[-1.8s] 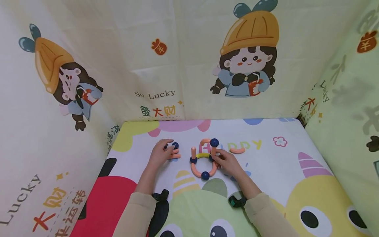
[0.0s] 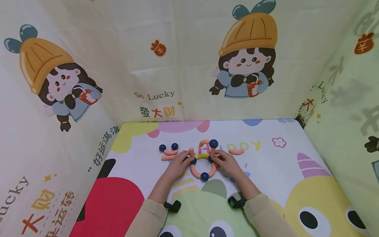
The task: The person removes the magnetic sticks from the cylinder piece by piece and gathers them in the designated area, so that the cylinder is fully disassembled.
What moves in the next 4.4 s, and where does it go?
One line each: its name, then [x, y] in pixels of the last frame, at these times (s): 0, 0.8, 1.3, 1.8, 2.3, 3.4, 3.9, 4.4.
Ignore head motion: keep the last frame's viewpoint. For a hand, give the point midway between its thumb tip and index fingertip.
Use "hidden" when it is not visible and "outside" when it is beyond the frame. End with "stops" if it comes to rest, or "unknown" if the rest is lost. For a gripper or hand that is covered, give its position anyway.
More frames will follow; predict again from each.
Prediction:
straight pink magnetic stick: [192, 153] [190, 154] [178, 159] [172, 163] stops
left hand: [193, 156] [186, 159] [174, 160] [167, 164] [168, 164] [179, 152] [196, 143] [204, 145]

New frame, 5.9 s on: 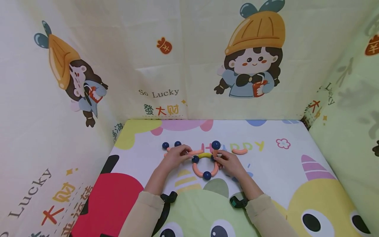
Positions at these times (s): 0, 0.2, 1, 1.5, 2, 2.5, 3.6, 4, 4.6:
curved pink magnetic stick: [196, 152] [191, 156] [175, 165] [175, 166] [173, 166] stops
left hand: [192, 156] [187, 159] [173, 165] [175, 166] [187, 161] [200, 157] stops
right hand: [214, 157] [214, 157] [214, 156] [214, 156] [214, 156] [214, 156] [219, 144] [216, 144] [217, 141]

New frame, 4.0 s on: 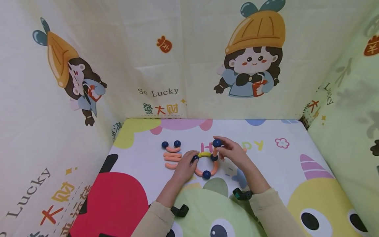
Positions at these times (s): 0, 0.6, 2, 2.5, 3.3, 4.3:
dark blue magnetic ball: [217, 143] [218, 140] [238, 143] stops
right hand: [216, 143] [217, 141] [238, 143] [239, 142] [218, 151] [214, 153]

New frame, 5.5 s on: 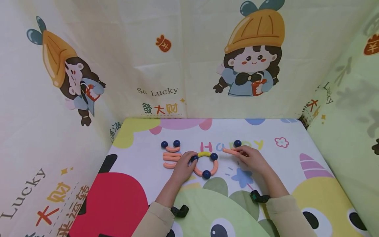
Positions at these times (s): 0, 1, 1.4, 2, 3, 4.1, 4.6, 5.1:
left hand: [197, 158] [197, 158] [198, 158] [201, 165] [208, 176] stops
right hand: [235, 155] [242, 157] [242, 156] [236, 159] [211, 175] [216, 167] stops

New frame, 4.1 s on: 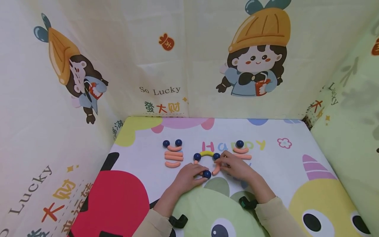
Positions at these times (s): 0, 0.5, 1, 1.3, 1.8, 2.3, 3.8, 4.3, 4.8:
curved pink magnetic stick: [217, 169] [217, 170] [216, 169] [217, 168] [217, 168] [220, 168] [242, 165] stops
right hand: [218, 167] [217, 169] [217, 170] [217, 169] [216, 169] [221, 170] [245, 168] [237, 163] [219, 162]

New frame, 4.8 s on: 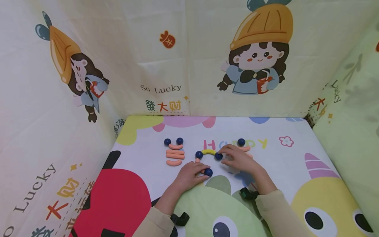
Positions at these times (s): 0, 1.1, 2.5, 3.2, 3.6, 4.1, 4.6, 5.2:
dark blue magnetic ball: [219, 156] [219, 155] [247, 139] [249, 141] [248, 143] [249, 143] stops
right hand: [220, 160] [216, 159] [245, 139] [248, 140] [250, 137] [231, 140] [209, 147] [202, 151]

